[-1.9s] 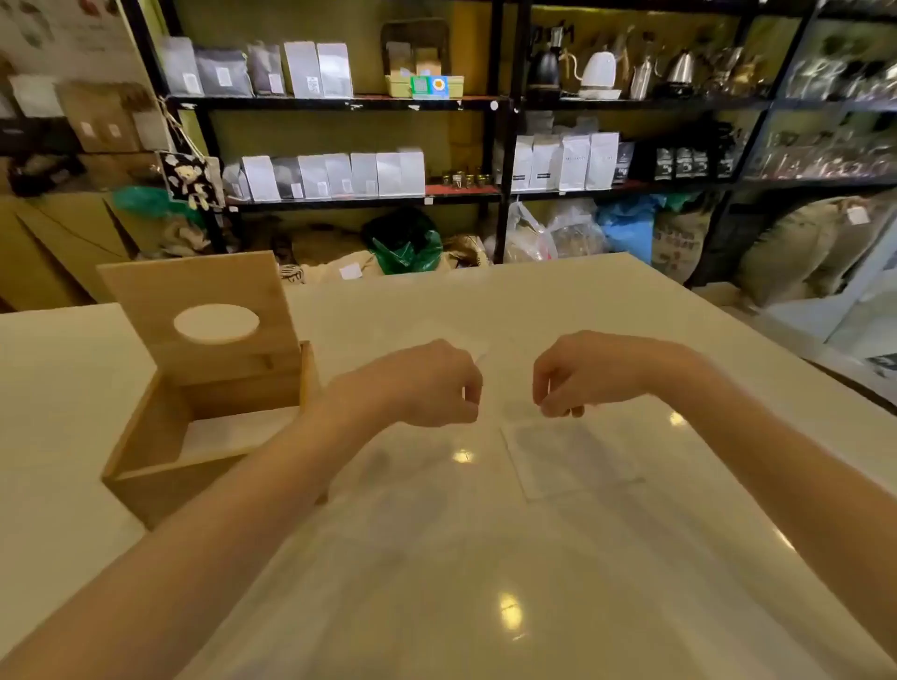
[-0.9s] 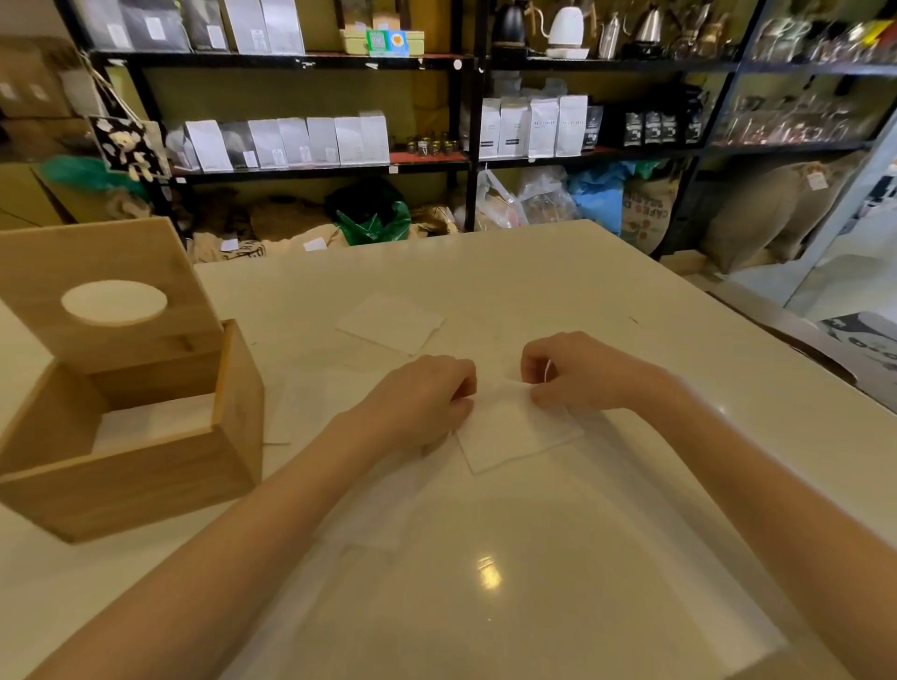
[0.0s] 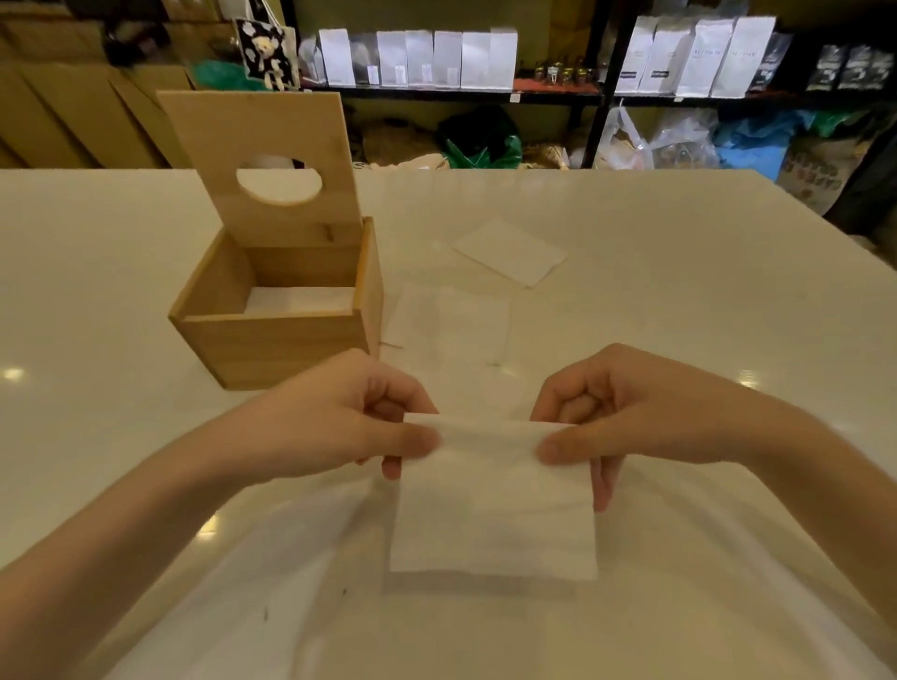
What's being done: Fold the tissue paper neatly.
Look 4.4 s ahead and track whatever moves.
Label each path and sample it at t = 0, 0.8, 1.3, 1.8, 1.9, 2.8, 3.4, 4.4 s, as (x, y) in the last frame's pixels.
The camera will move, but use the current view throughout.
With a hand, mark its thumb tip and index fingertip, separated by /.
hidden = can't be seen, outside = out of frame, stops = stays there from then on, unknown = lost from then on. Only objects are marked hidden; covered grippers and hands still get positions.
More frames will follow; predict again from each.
white tissue sheet: (493, 498) (486, 531) (486, 531) (486, 531) (486, 531) hidden hidden hidden
white tissue sheet: (469, 393) (464, 409) (472, 405) (506, 344) (504, 343) (489, 527) (486, 523) (475, 485)
white tissue sheet: (448, 325) (448, 325) (448, 325) (448, 325) (448, 325) (448, 325) (448, 325) (472, 328)
left hand: (451, 436)/(449, 450) (429, 369)/(454, 335) (422, 379)/(468, 318) (466, 293)/(475, 302) (469, 292)/(487, 305) (435, 468)/(446, 478) (438, 458)/(434, 445) (434, 298)/(440, 280)
right hand: (540, 453)/(534, 460) (494, 371)/(502, 355) (501, 364)/(498, 365) (566, 301)/(552, 312) (572, 303)/(559, 315) (537, 470)/(537, 494) (534, 468)/(534, 465) (493, 292)/(490, 288)

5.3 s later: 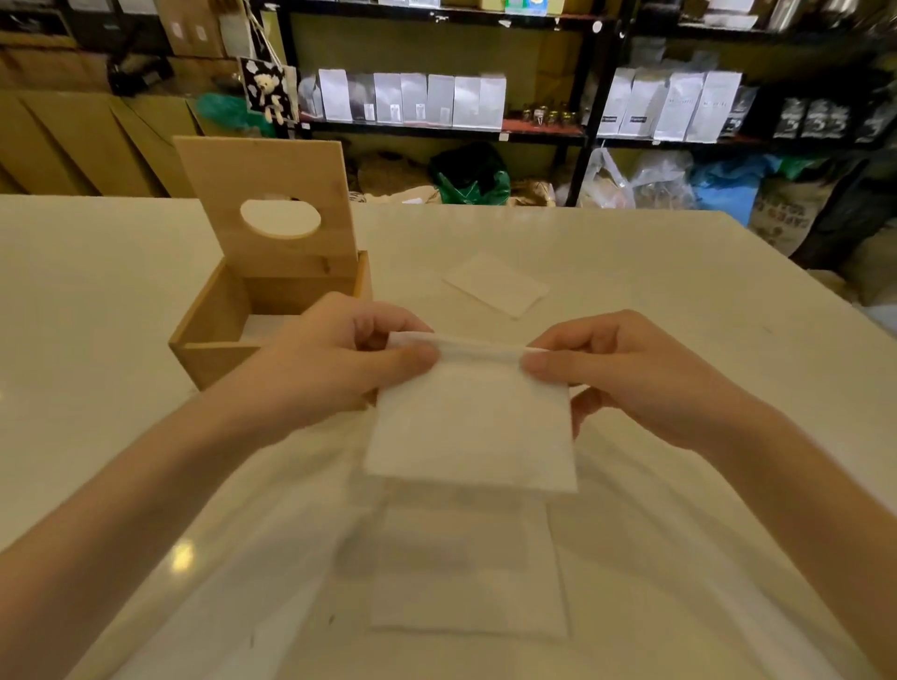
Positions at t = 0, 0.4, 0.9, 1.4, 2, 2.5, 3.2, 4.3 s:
white tissue sheet: (474, 416) (462, 539) (468, 552) (470, 550) (464, 543) hidden hidden hidden
white tissue sheet: (496, 283) (496, 283) (496, 283) (496, 283) (496, 283) (509, 289) (516, 287) (477, 528)
left hand: (446, 341)/(460, 355) (424, 473)/(431, 489) (422, 485)/(424, 493) (431, 488)/(443, 450) (519, 265)/(519, 269) (490, 259)/(506, 244) (499, 252)/(505, 241) (426, 462)/(439, 486)
right hand: (521, 364)/(506, 383) (499, 484)/(501, 497) (517, 491)/(516, 510) (516, 497)/(512, 471) (545, 272)/(534, 283) (550, 268)/(550, 278) (549, 265)/(541, 260) (525, 479)/(522, 501)

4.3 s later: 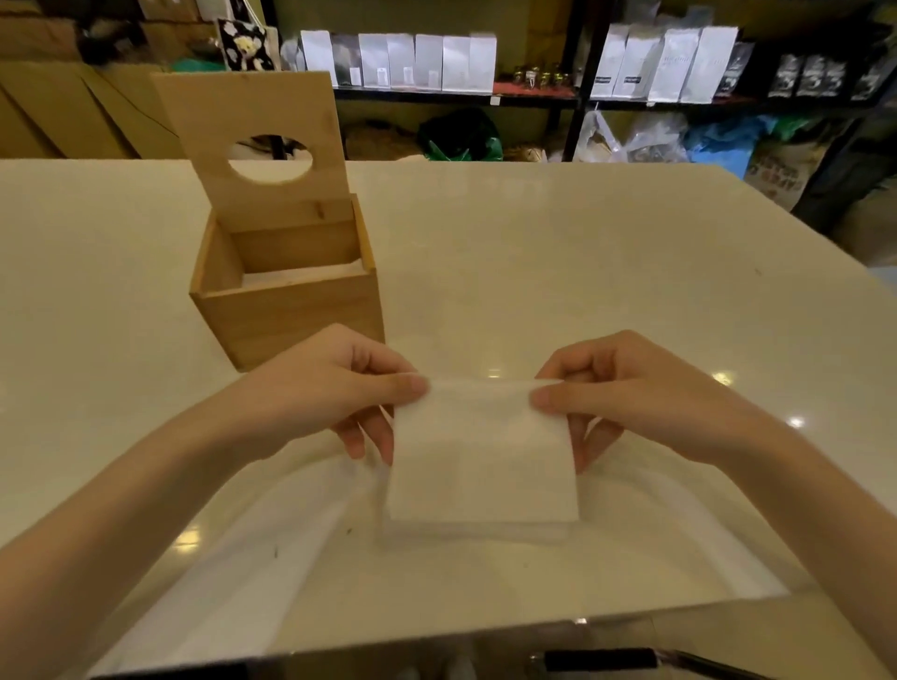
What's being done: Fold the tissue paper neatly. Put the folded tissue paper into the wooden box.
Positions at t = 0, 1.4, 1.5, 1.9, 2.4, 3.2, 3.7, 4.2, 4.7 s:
white tissue sheet: (484, 451) (474, 469) (474, 471) (470, 443) (315, 235) (303, 269) (307, 280) stops
left hand: (433, 386)/(446, 409) (451, 418)/(451, 396) (452, 417)/(445, 404) (435, 400)/(420, 396) (268, 193)/(268, 203) (249, 240)/(251, 247) (229, 250)/(238, 262) (229, 263)/(234, 260) (256, 300)/(265, 275)
right hand: (528, 400)/(526, 420) (514, 441)/(497, 417) (513, 443)/(507, 427) (499, 407)/(480, 392) (350, 191)/(352, 192) (336, 222)/(333, 233) (354, 226)/(348, 239) (359, 230)/(355, 230) (347, 292)/(339, 264)

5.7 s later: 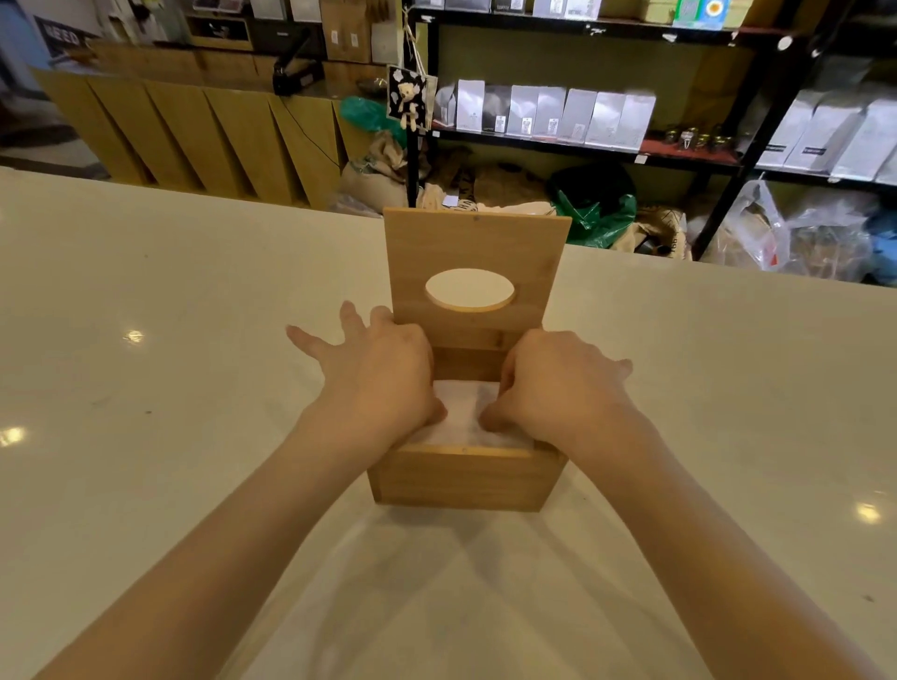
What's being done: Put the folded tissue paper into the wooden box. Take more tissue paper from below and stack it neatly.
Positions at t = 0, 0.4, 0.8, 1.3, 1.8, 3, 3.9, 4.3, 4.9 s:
wooden tissue box with lid: (464, 435) (464, 435) (464, 435) (467, 432) (481, 435) (466, 409) stops
left hand: (433, 402)/(415, 380) (442, 398)/(428, 390) (416, 299)/(404, 278) (438, 298)/(442, 276) (448, 304)/(445, 305) outside outside/(460, 661) unknown
right hand: (486, 407)/(500, 387) (488, 401)/(510, 390) (550, 312)/(554, 295) (552, 328)/(539, 325) (563, 331)/(551, 332) outside outside unknown

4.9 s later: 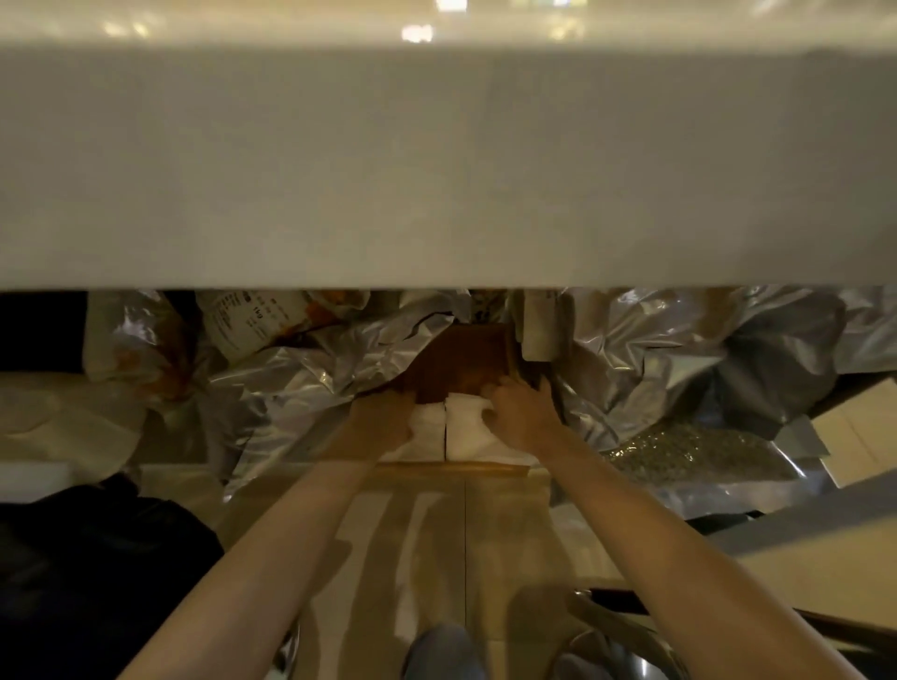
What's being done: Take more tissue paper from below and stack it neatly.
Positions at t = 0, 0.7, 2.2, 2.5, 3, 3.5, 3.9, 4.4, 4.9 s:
stack of white tissues: (416, 433) (437, 662) hidden hidden hidden hidden hidden hidden hidden
stack of white tissues: (484, 430) (751, 574) outside outside stops
left hand: (410, 427)/(408, 399) (427, 485)/(441, 472) outside outside outside outside outside outside outside
right hand: (487, 409)/(483, 395) (646, 472)/(600, 446) outside outside outside outside outside outside outside

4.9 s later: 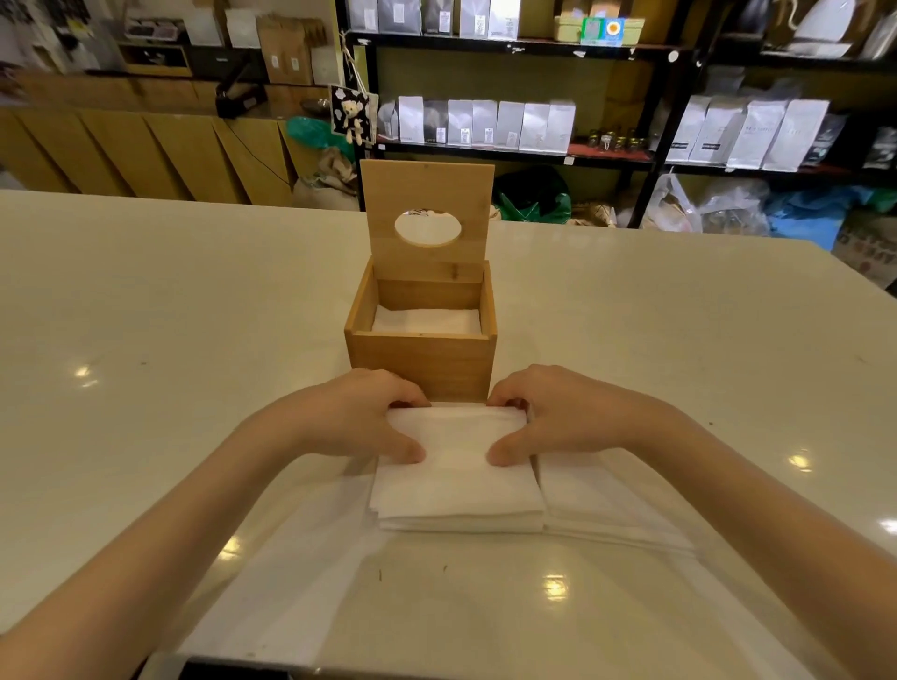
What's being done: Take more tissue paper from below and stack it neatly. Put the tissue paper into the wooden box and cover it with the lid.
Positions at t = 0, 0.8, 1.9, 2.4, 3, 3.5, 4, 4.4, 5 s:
stack of white tissues: (455, 467) (598, 393) (618, 467) (611, 468) (621, 475) (627, 454) (488, 289) (428, 272) (427, 293)
stack of white tissues: (604, 495) (604, 495) (604, 495) (622, 532) (633, 543) (556, 456) (483, 375) (428, 314) (425, 328)
left hand: (435, 445)/(445, 414) (566, 344)/(571, 325) (601, 443)/(596, 376) (590, 468)/(575, 420) (597, 475)/(590, 424) (610, 441)/(569, 434) (437, 251)/(440, 250) (398, 241)/(387, 263) (399, 274)/(392, 257)
right hand: (480, 452)/(479, 424) (648, 349)/(609, 353) (658, 442)/(630, 386) (655, 482)/(643, 447) (660, 488)/(643, 442) (689, 432)/(651, 429) (581, 258)/(535, 274) (458, 256)/(479, 268) (452, 261)/(463, 266)

